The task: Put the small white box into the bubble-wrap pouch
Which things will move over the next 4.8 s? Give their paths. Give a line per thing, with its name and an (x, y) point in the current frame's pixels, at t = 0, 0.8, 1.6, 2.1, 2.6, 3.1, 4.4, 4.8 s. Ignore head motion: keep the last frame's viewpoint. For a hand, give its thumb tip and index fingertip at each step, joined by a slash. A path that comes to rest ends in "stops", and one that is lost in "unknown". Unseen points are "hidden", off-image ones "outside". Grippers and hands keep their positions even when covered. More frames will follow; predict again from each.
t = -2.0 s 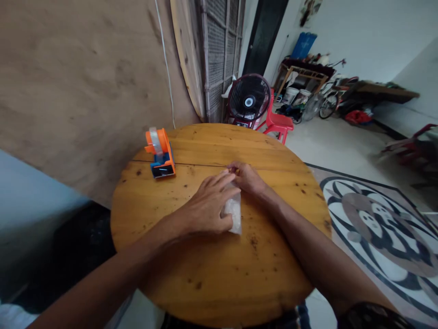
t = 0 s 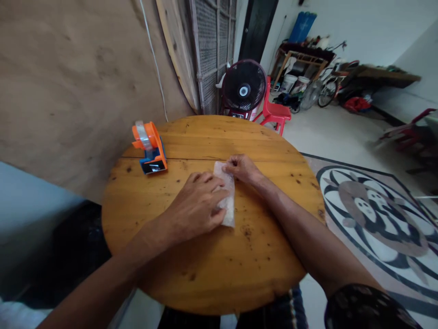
bubble-wrap pouch containing a small white box: (225, 194) (227, 190) (222, 203) (218, 218) (214, 219) (213, 227) (224, 195) (225, 195)
left hand: (223, 208)/(230, 200) (221, 210)/(230, 201) (219, 210)/(214, 188) (225, 216)/(222, 200) (216, 220)/(221, 207) (208, 226)/(220, 206) (225, 193)/(230, 184) (225, 194)/(229, 184)
right hand: (224, 168)/(229, 171) (223, 160)/(231, 162) (217, 193)/(230, 191) (217, 226)/(219, 225) (221, 231)/(216, 230) (227, 236)/(210, 232) (224, 194)/(232, 166) (229, 201)/(234, 175)

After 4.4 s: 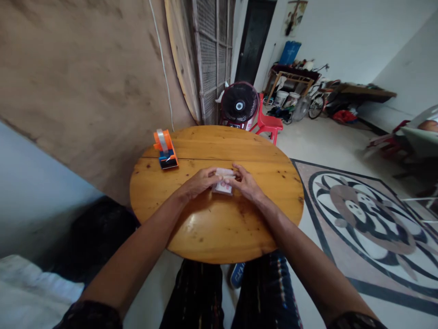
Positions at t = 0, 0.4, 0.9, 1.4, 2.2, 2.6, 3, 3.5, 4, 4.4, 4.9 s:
left hand: (224, 178)/(228, 174) (225, 178)/(227, 173) (225, 178)/(227, 174) (223, 178)/(221, 167) (224, 180)/(223, 166) (224, 181)/(223, 166) (224, 181)/(223, 166) (224, 181)/(223, 168) (223, 178)/(225, 177) (223, 177)/(224, 179) (222, 176)/(222, 181)
right hand: (224, 180)/(229, 162) (227, 185)/(231, 168) (227, 184)/(229, 170) (232, 176)/(233, 167) (234, 168)/(233, 167) (236, 179)/(231, 167) (233, 165)/(231, 168) (228, 166)/(229, 171) (224, 174)/(223, 180) (224, 180)/(220, 183) (240, 189)/(234, 181)

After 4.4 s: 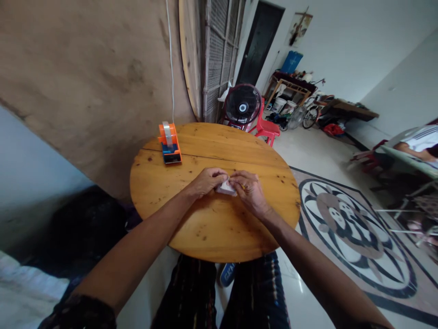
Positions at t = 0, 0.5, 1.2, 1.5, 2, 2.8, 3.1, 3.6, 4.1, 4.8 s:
bubble-wrap pouch containing a small white box: (227, 187) (228, 185) (229, 182) (228, 182) (228, 178) stops
left hand: (230, 177)/(229, 179) (228, 177)/(227, 181) (229, 185)/(230, 173) (229, 185)/(229, 173) (225, 184)/(224, 164) (220, 182)/(224, 174) (220, 184)/(224, 165) (220, 184)/(226, 170) (223, 180)/(226, 166) (223, 177)/(227, 174)
right hand: (231, 181)/(226, 183) (245, 191)/(240, 182) (228, 191)/(230, 169) (228, 192)/(230, 169) (231, 187)/(235, 166) (234, 184)/(232, 173) (233, 186)/(235, 171) (232, 186)/(234, 172) (252, 170)/(248, 171) (248, 172)/(246, 172)

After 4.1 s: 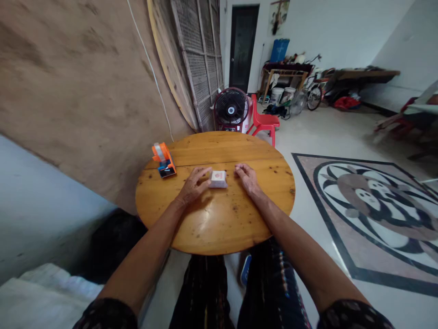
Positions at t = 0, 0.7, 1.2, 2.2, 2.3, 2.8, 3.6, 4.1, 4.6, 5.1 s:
left hand: (209, 182)/(212, 169) (210, 179)/(214, 176) (209, 180)/(212, 172) (198, 177)/(203, 177) (198, 178)/(203, 178) (198, 178)/(203, 180) (195, 176)/(200, 174) (197, 175)/(201, 172) (205, 170)/(208, 171) (214, 172)/(214, 171)
right hand: (236, 167)/(235, 169) (233, 170)/(233, 170) (235, 169)/(233, 170) (240, 173)/(236, 171) (240, 174)/(236, 171) (241, 174)/(236, 172) (240, 174)/(235, 172) (240, 175)/(235, 173) (238, 174)/(232, 173) (225, 183)/(223, 169)

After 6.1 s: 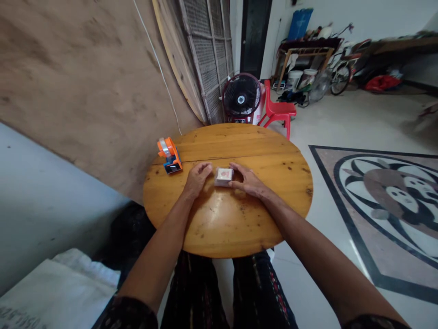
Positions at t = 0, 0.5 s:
left hand: (213, 167)/(212, 165) (222, 176)/(222, 167)

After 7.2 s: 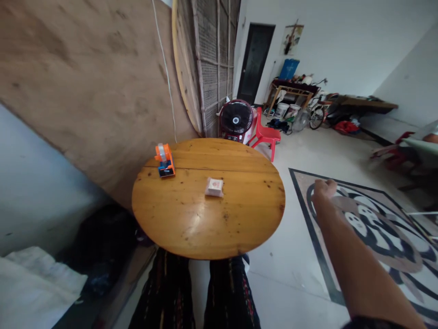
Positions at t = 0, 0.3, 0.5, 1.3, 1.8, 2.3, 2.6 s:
right hand: (312, 170)/(313, 169) (265, 176)/(265, 174) (230, 173)/(229, 172) (214, 195)/(214, 174) (214, 197)/(212, 176) (213, 188)/(213, 184) (215, 185)/(214, 185)

